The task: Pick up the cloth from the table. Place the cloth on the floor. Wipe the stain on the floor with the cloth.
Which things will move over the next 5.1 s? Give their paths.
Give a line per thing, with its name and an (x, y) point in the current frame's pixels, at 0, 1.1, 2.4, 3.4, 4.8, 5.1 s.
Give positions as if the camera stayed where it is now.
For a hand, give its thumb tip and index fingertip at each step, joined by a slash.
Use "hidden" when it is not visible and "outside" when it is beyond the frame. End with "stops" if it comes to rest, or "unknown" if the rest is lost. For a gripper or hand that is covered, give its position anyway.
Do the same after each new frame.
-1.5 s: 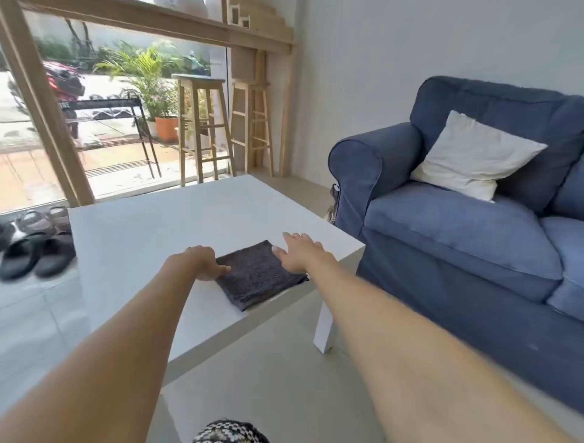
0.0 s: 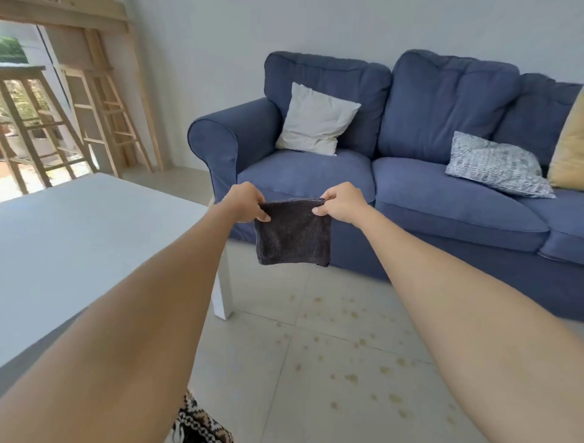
dark gray cloth: (293, 232) (360, 302) (358, 300) (340, 300) (323, 315) (303, 308)
left hand: (267, 221)/(255, 218) (344, 288)/(342, 289) (284, 284)/(285, 276) (265, 299)/(263, 289) (257, 322)/(256, 310) (257, 320)/(257, 309)
right hand: (312, 210)/(318, 207) (375, 294)/(377, 295) (346, 294)/(360, 287) (333, 298)/(339, 288) (314, 311)/(323, 300) (293, 304)/(300, 294)

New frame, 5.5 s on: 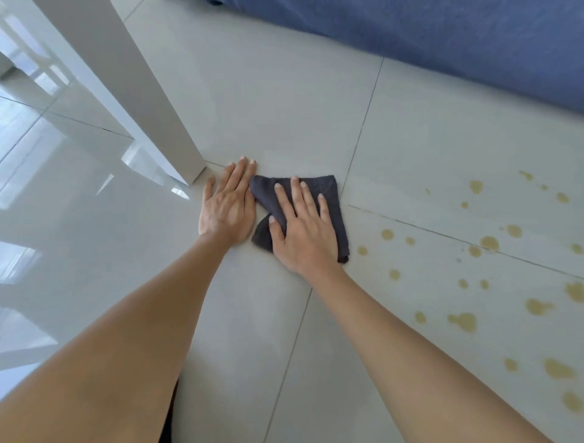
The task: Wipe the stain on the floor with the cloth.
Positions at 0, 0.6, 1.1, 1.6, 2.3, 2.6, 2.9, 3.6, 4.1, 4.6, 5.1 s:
dark gray cloth: (299, 216) (387, 252) (359, 331) (541, 389) (548, 410) outside outside outside (461, 235) (565, 225) (556, 202)
left hand: (247, 187)/(250, 160) (284, 256)/(274, 221) (284, 254)/(278, 222) (344, 272)/(343, 238) (342, 270)/(343, 237) (344, 273)/(344, 238) (343, 271)/(343, 238) (349, 271)/(343, 237) (349, 271)/(343, 237) (348, 271)/(345, 237) (331, 216)/(325, 188)
right hand: (274, 217)/(281, 183) (367, 239)/(393, 214) (336, 335)/(344, 291) (519, 377)/(543, 345) (527, 409)/(533, 362) outside outside outside (439, 235)/(447, 204) (546, 213)/(571, 196) (537, 187)/(565, 176)

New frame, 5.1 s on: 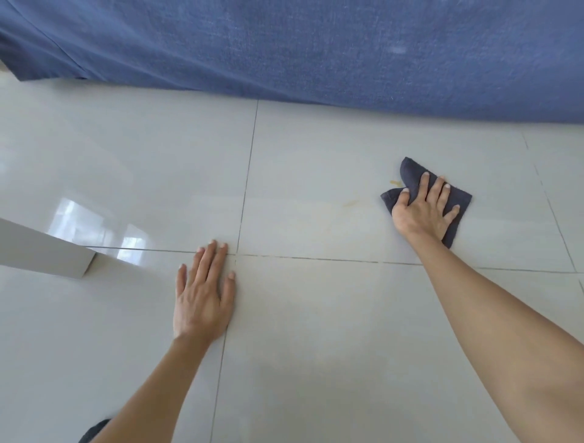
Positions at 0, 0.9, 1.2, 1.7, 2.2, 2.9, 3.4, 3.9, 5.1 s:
dark gray cloth: (426, 201) (263, 151) (225, 172) (313, 184) (453, 203) (506, 243) (375, 216) (226, 195) (446, 240)
left hand: (227, 273)/(221, 243) (228, 273)/(221, 241) (228, 273)/(221, 241) (229, 275)/(221, 244) (271, 304)/(252, 268) (264, 330)/(245, 289) (249, 356)/(234, 315) (251, 357)/(236, 317) (268, 357)/(258, 313)
right hand: (408, 192)/(428, 176) (243, 148)/(254, 127) (203, 177)/(207, 152) (298, 188)/(297, 162) (436, 203)/(440, 179) (481, 236)/(499, 218) (352, 212)/(367, 190) (201, 200)/(207, 174) (432, 241)/(429, 215)

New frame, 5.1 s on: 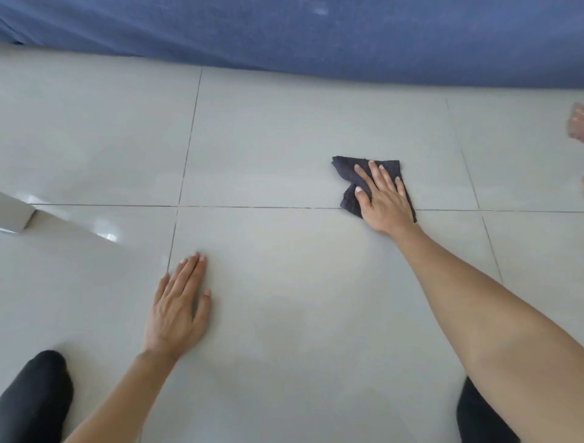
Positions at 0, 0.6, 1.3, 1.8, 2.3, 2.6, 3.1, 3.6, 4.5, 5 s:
dark gray cloth: (373, 187) (457, 209) (302, 200) (150, 211) (260, 231) (341, 231) (460, 238) (459, 278) (157, 255) (220, 278)
left hand: (205, 290)/(199, 257) (214, 287)/(205, 255) (177, 324)/(166, 287) (177, 324)/(166, 287) (175, 325)/(165, 288) (198, 333)/(199, 295) (199, 330)/(200, 295) (192, 349)/(187, 308) (154, 372)/(147, 333) (136, 370)/(129, 329)
right hand: (360, 189)/(359, 166) (442, 206)/(450, 187) (281, 197)/(297, 174) (126, 224)/(127, 195) (244, 241)/(239, 213) (327, 236)/(324, 209) (444, 238)/(447, 214) (437, 272)/(456, 253) (131, 267)/(136, 234) (206, 295)/(201, 262)

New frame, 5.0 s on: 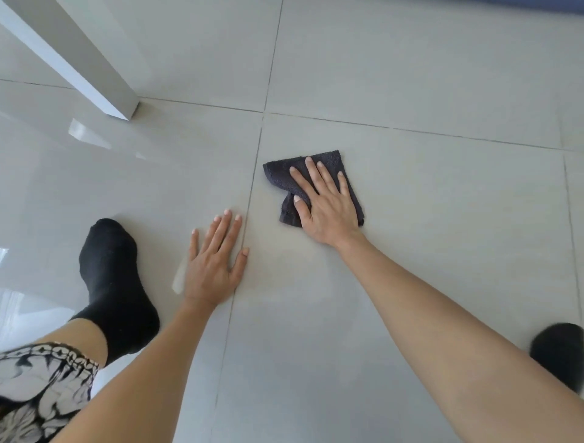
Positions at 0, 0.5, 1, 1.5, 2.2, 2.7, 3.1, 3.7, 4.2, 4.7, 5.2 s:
dark gray cloth: (314, 188) (478, 224) (574, 251) (468, 239) (283, 209) (407, 250) (543, 274) (503, 295) (333, 255) (387, 298) (498, 323)
left hand: (242, 250)/(235, 218) (281, 257)/(267, 224) (282, 258)/(267, 226) (260, 271)/(245, 238) (257, 271)/(244, 240) stops
right hand: (300, 201)/(297, 172) (464, 227)/(464, 199) (553, 246)/(572, 226) (446, 232)/(467, 213) (267, 223)/(266, 191) (392, 259)/(389, 229) (526, 276)/(531, 248) (481, 286)/(509, 271) (312, 259)/(325, 228) (374, 312)/(368, 278) (476, 310)/(503, 300)

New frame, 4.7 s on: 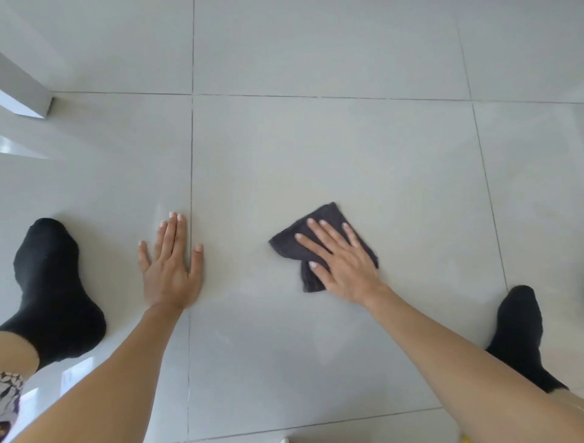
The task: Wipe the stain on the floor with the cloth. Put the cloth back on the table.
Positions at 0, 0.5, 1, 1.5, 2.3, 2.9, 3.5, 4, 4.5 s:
dark gray cloth: (323, 247) (418, 248) (271, 254) (247, 267) (245, 253) hidden hidden hidden hidden
left hand: (194, 246)/(177, 218) (195, 245)/(177, 217) (194, 245)/(176, 217) (194, 237)/(185, 220) (204, 258)/(201, 249) unknown
right hand: (314, 261)/(303, 232) (399, 241)/(421, 228) (250, 264)/(258, 232) (246, 254)/(251, 231) (278, 224)/(277, 215) unknown

